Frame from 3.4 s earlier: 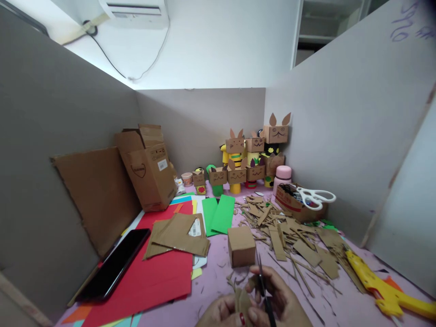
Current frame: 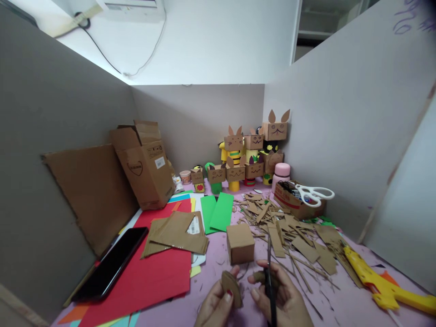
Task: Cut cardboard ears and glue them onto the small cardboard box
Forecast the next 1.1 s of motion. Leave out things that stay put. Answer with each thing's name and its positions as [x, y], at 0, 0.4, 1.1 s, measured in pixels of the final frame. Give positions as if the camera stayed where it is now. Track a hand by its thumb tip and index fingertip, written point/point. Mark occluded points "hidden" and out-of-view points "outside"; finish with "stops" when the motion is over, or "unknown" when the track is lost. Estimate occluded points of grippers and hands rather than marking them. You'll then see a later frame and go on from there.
black-handled scissors: [269, 277] [264, 279] [246, 307]
leaf-shaped cardboard ear: [232, 288] [227, 283] [210, 273]
left hand: [232, 293]/[238, 276] [227, 285]/[234, 276] [208, 271]/[211, 264]
right hand: [251, 290]/[254, 267] [247, 291]/[251, 266] [264, 321]/[243, 295]

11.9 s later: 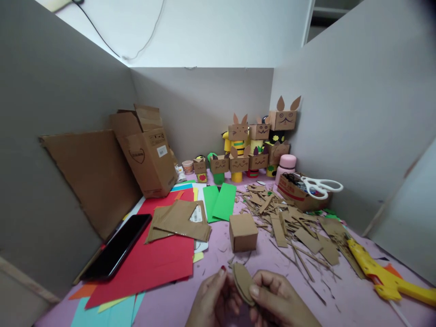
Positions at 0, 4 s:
left hand: [231, 270]/[241, 293] [240, 278]/[243, 299]

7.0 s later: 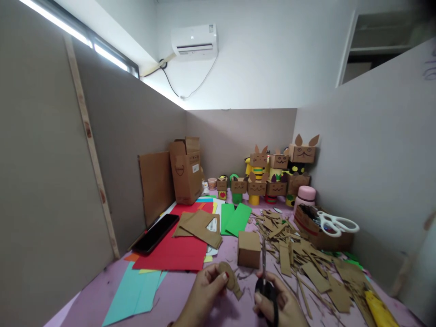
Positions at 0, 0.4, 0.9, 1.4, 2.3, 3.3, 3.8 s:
black-handled scissors: [257, 295] [269, 279] [275, 281] [275, 282] [274, 283] [271, 282] [270, 284]
leaf-shaped cardboard ear: [227, 275] [248, 283] [253, 282] [255, 285] [254, 282] [253, 282] [252, 285]
second cardboard ear piece: [236, 290] hidden hidden hidden [279, 291] hidden hidden
left hand: [232, 272]/[230, 286] [251, 280]/[248, 294] [244, 263]/[249, 279] [251, 289]/[246, 272] [248, 279]/[245, 268] [243, 267]/[248, 281] [254, 281]/[249, 284]

